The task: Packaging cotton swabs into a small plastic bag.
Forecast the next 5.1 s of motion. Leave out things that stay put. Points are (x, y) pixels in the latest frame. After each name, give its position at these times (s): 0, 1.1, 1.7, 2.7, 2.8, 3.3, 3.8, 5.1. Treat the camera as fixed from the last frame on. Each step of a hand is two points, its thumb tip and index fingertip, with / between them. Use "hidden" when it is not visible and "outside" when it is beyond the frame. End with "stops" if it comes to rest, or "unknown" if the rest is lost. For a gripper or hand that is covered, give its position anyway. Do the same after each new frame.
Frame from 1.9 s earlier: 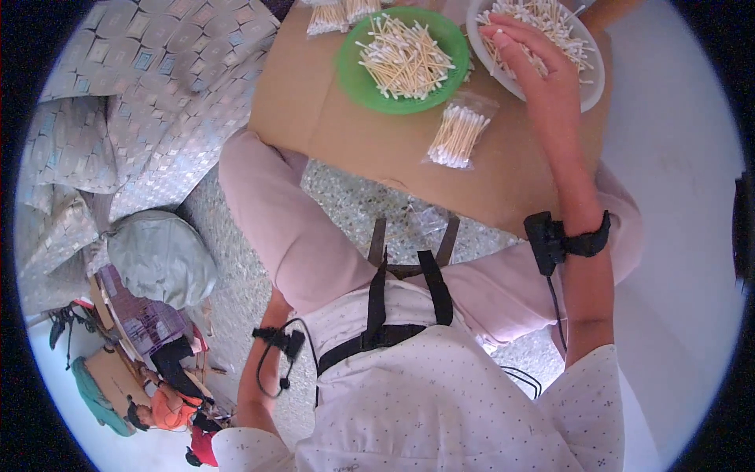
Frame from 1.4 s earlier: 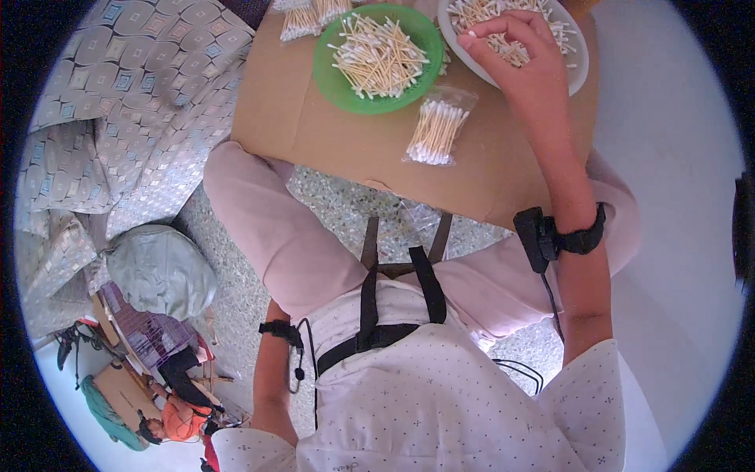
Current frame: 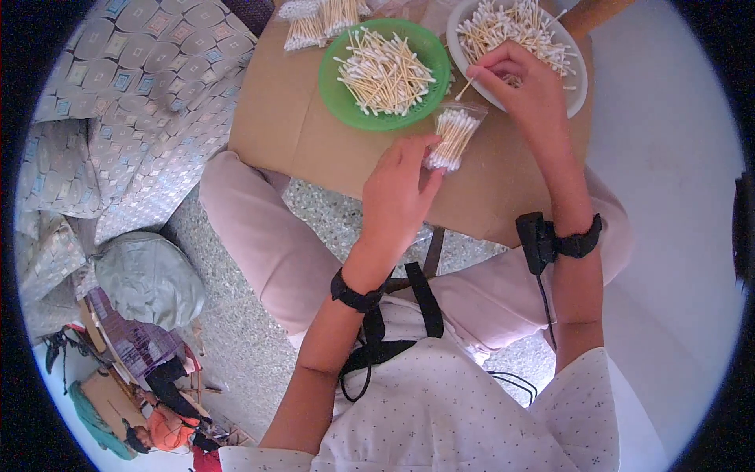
small clear zip bag of cotton swabs: (452, 137) (452, 136) (444, 136) (450, 118) (449, 122) (464, 101) stops
left hand: (440, 174)/(431, 141) (440, 168)/(433, 145) (429, 171)/(427, 152) (432, 169)/(416, 136) (429, 167)/(408, 132) (428, 165)/(432, 153) (430, 168)/(437, 159) (411, 148)/(409, 130)
right hand: (472, 72)/(483, 68) (454, 108)/(457, 96) (467, 109)/(473, 98) (487, 97)/(488, 89) (483, 107)/(484, 98) (492, 80)/(494, 70) (527, 73)/(531, 66) (434, 141)/(436, 128)

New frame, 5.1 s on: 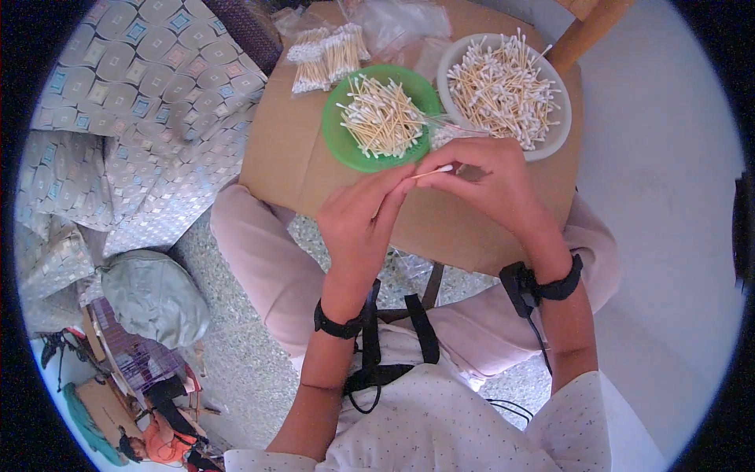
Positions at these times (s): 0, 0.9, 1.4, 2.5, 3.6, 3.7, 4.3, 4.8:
small clear zip bag of cotton swabs: (454, 135) (454, 135) (454, 135) (450, 150) (455, 153) (453, 153) (450, 162) (446, 159)
wooden cotton swab: (427, 173) (396, 173) (410, 172) (439, 119) hidden hidden hidden hidden
left hand: (404, 189)/(402, 173) (378, 183)/(375, 170) (384, 182)/(385, 166) (437, 117)/(426, 104) (441, 151)/(436, 141) (442, 154)/(436, 143) (457, 146)/(455, 136) (453, 135)/(451, 109)
right hand: (424, 183)/(426, 170) (416, 180)/(417, 168) (441, 169)/(443, 152) (477, 141)/(479, 132) (475, 146)/(478, 136) (474, 146)/(477, 135) (509, 119)/(509, 97) (523, 94)/(524, 84)

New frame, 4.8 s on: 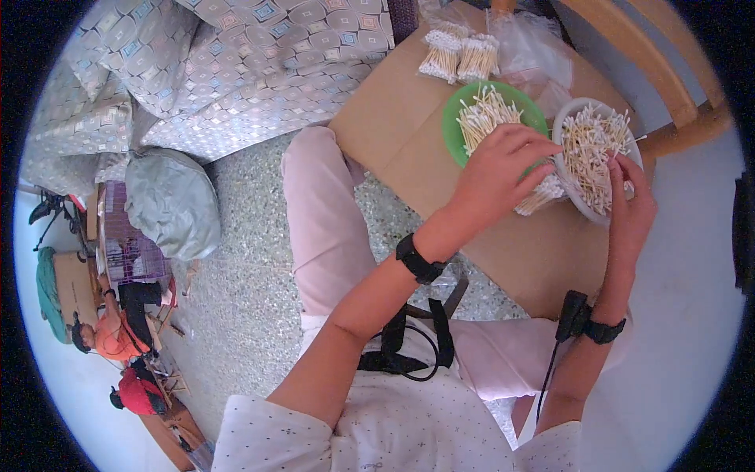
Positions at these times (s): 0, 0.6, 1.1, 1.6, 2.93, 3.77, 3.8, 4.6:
wooden cotton swab: hidden (565, 160) (567, 155) (544, 141) hidden hidden hidden hidden
left hand: (549, 175)/(556, 152) (549, 164)/(547, 152) (541, 158)/(540, 149) (529, 129)/(530, 128) (528, 186)/(533, 176) (532, 179)/(534, 169) (525, 178)/(528, 169) (516, 203)/(521, 197)
right hand: (610, 166)/(613, 158) (579, 172)/(580, 167) (583, 171)/(582, 163) (557, 175)/(564, 167) (533, 201)/(539, 191) (580, 183)/(587, 174) (575, 182)/(583, 174) (562, 203)/(571, 178)

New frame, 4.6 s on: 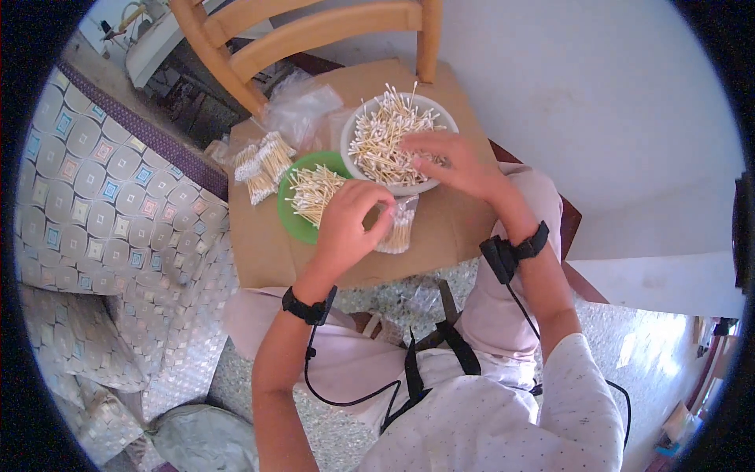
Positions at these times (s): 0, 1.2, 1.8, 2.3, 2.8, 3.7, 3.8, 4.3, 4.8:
small clear zip bag of cotton swabs: (396, 227) (396, 227) (396, 227) (396, 227) (396, 227) (396, 227) (396, 227) (396, 227) (381, 208)
left hand: (389, 212)/(386, 206) (352, 189)/(352, 162) (353, 187)/(354, 163) (376, 206)/(378, 192) (384, 218)/(386, 203) (351, 189)/(347, 182) (353, 189)/(349, 183) (355, 192)/(353, 185) (354, 187)/(352, 177)
right hand: (416, 175)/(404, 154) (409, 139)/(405, 126) (417, 127)/(416, 114) (420, 124)/(416, 109) (418, 127)/(415, 117) (387, 178)/(387, 172) (384, 184)/(384, 176) (382, 188)/(378, 164) (399, 200)/(396, 186)

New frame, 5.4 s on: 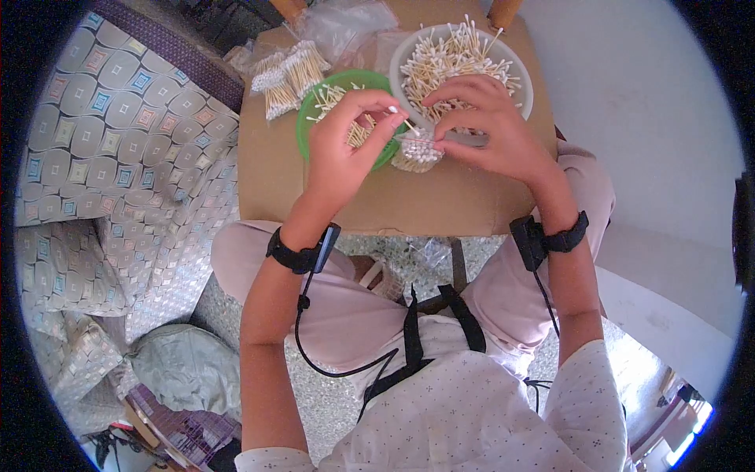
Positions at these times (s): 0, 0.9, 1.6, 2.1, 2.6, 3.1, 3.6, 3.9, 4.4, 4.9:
small clear zip bag of cotton swabs: (419, 150) (421, 151) (419, 121) (445, 123) (453, 122) (444, 127) (444, 127) (442, 127) (440, 130) (434, 137)
left hand: (399, 121)/(395, 105) (408, 154)/(409, 141) (391, 118)/(391, 101) (441, 187)/(412, 67) (426, 176)/(437, 110) (425, 176)/(432, 141) (420, 165)/(436, 146) (421, 164)/(435, 139) (426, 162)/(442, 106) (426, 171)/(437, 98)
right hand: (442, 149)/(446, 137) (439, 147)/(439, 140) (412, 158)/(425, 68) (442, 112)/(409, 95) (435, 127)/(409, 106) (436, 155)/(428, 102) (440, 152)/(421, 100) (443, 154)/(426, 97) (444, 156)/(417, 103) (437, 158)/(405, 125)

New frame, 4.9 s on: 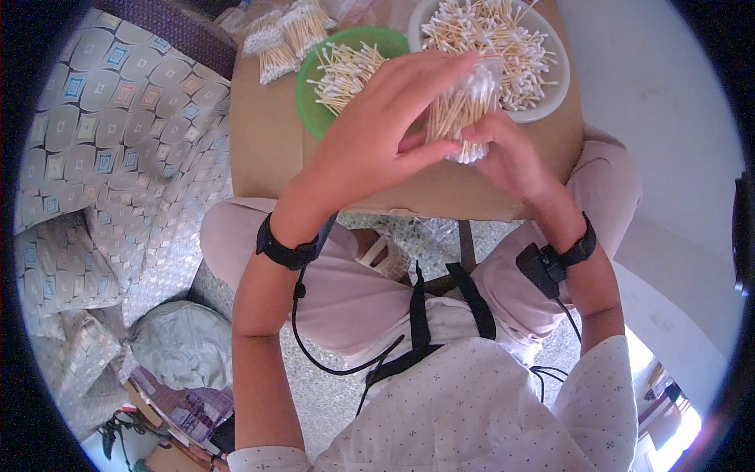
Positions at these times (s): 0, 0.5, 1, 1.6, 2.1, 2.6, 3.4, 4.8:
small clear zip bag of cotton swabs: (464, 109) (453, 111) (437, 115) (432, 134) (427, 129) (430, 128) (442, 123) (452, 123)
left hand: (448, 146)/(468, 63) (447, 147)/(450, 49) (445, 140)/(423, 34) (407, 95)/(420, 87) (405, 100)/(426, 90) (406, 111)/(420, 100) (343, 42)/(347, 36) (424, 118)/(428, 107)
right hand: (463, 132)/(424, 91) (449, 140)/(421, 85) (437, 141)/(408, 107) (435, 149)/(407, 130) (408, 175)/(405, 138) (412, 166)/(408, 135) (480, 72)/(390, 114) (469, 78)/(420, 124)

